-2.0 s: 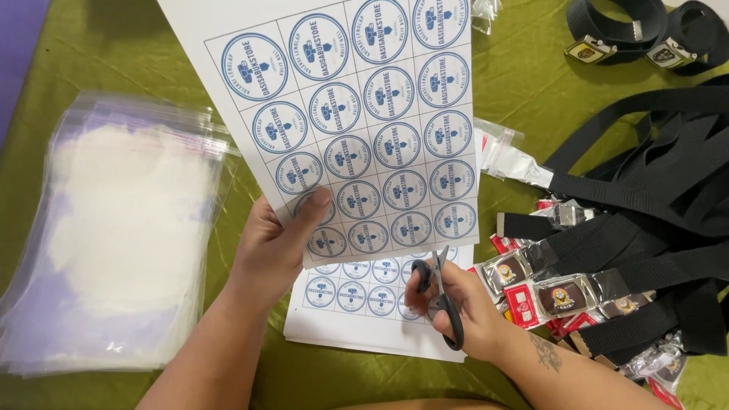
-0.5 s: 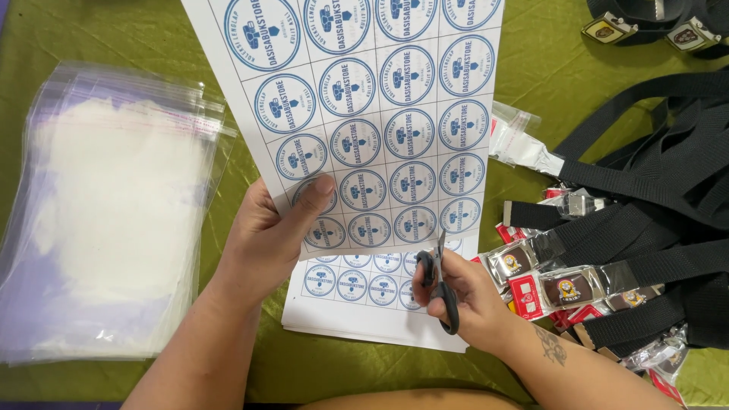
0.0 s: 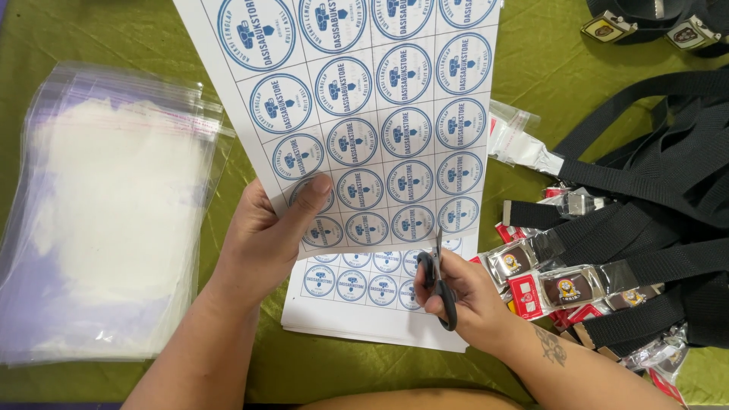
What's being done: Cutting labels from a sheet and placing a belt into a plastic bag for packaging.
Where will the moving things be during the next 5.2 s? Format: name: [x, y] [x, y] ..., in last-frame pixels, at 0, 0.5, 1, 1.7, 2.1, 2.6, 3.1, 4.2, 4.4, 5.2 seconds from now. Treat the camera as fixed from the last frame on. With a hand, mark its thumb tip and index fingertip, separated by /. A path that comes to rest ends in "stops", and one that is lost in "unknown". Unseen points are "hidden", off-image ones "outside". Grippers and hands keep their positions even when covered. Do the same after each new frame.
white sheet of round blue labels: [359, 112] [357, 112] [356, 112] [371, 124] [368, 124] [364, 125] [366, 134] [372, 142] [375, 145] [382, 157]
left hand: [323, 181]/[342, 146] [324, 181]/[344, 155] [322, 182]/[342, 162] [331, 192]/[352, 152] [331, 191]/[350, 152] [330, 192]/[349, 158] [334, 196]/[354, 159] [336, 202]/[356, 164] [338, 204]/[359, 168] [340, 212]/[366, 180]
right hand: [431, 304]/[418, 284] [422, 293]/[419, 284] [420, 289]/[422, 287] [422, 290]/[419, 282] [423, 287]/[419, 283] [423, 288]/[422, 287] [422, 287]/[422, 284] [430, 284]/[439, 293] [428, 284]/[451, 292] [422, 281]/[428, 286]

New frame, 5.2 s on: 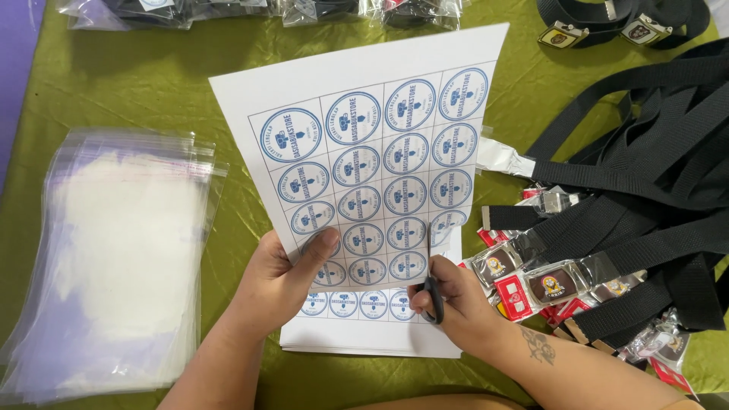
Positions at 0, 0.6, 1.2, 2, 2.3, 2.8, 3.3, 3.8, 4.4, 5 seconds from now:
white sheet of round blue labels: [367, 178] [358, 180] [364, 186] [377, 194] [381, 202] [382, 202] [390, 211] [397, 220] stops
black-handled scissors: [429, 274] [423, 271] [415, 269] [419, 268] [420, 269] [421, 268] [424, 269] [433, 271] [428, 266] [434, 267]
left hand: [331, 233]/[353, 200] [328, 235]/[350, 207] [341, 239]/[354, 205] [346, 246]/[360, 210] [349, 250]/[362, 214] [351, 250]/[365, 215] [357, 255]/[370, 219] [363, 261]/[378, 227] [364, 259]/[378, 229] [366, 264]/[382, 232]
right hand: [414, 289]/[420, 293] [410, 286]/[420, 294] [404, 285]/[412, 293] [409, 282]/[410, 289] [407, 287]/[410, 290] [410, 283]/[411, 291] [413, 285]/[408, 287] [433, 294]/[404, 277] [419, 285]/[418, 290] [425, 286]/[408, 276]

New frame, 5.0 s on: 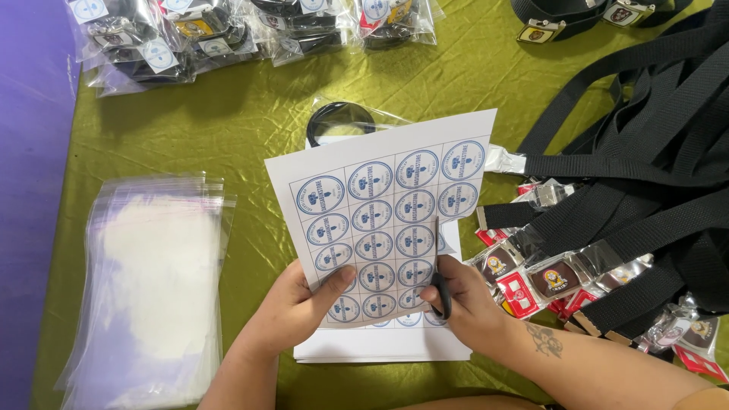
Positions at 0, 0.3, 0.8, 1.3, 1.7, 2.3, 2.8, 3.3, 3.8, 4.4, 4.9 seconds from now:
white sheet of round blue labels: [379, 228] [381, 232] [384, 233] [388, 237] [389, 237] [391, 240] [394, 245] [397, 250] [397, 253] [397, 256] [382, 266]
black-handled scissors: [437, 270] [438, 271] [439, 270] [442, 270] [443, 269] [445, 266] [448, 266] [452, 265] [451, 263] [453, 262] [434, 280]
left hand: [350, 270]/[371, 241] [351, 273]/[372, 243] [354, 273]/[373, 244] [356, 275]/[373, 245] [357, 275]/[376, 246] [360, 277]/[378, 248] [361, 282]/[378, 256] [364, 285]/[381, 260] [364, 287]/[383, 260] [367, 289]/[385, 265] [358, 269]/[319, 167]
right hand: [425, 288]/[417, 282] [429, 291]/[414, 275] [426, 289]/[411, 270] [433, 289]/[411, 265] [432, 289]/[412, 266] [437, 286]/[409, 246] [440, 285]/[413, 243] [444, 284]/[414, 242] [441, 284]/[415, 247] [444, 281]/[416, 247] [428, 303]/[418, 294]

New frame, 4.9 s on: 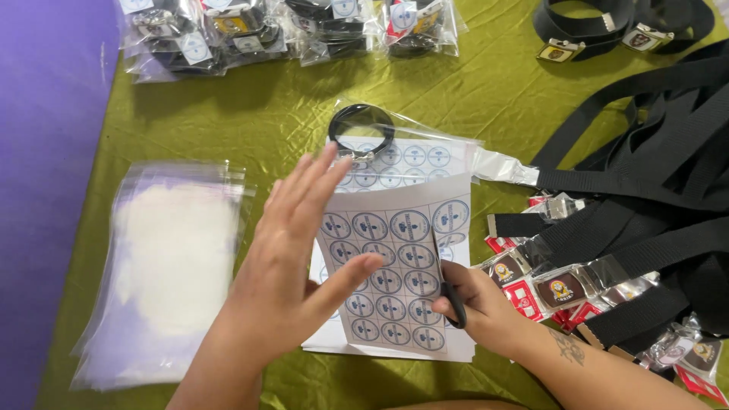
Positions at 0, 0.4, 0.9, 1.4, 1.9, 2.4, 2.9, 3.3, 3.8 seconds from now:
white sheet of round blue labels: [393, 264] [390, 279] [384, 283] [384, 292] [386, 293] [387, 293] [389, 293] [390, 296] [391, 300]
left hand: [379, 258]/[349, 160] [405, 217]/[391, 212] [406, 221]/[391, 223] [412, 225]/[399, 225] [413, 230]/[399, 231] [415, 230]/[401, 232] [420, 235]/[405, 239] [425, 245]/[409, 247] [429, 250]/[412, 253]
right hand: [437, 302]/[426, 295] [435, 318]/[425, 305] [436, 317]/[431, 310] [438, 316]/[415, 302] [439, 315]/[425, 307] [436, 311]/[441, 309] [438, 312]/[423, 300] [440, 317]/[428, 302] [442, 316]/[430, 303]

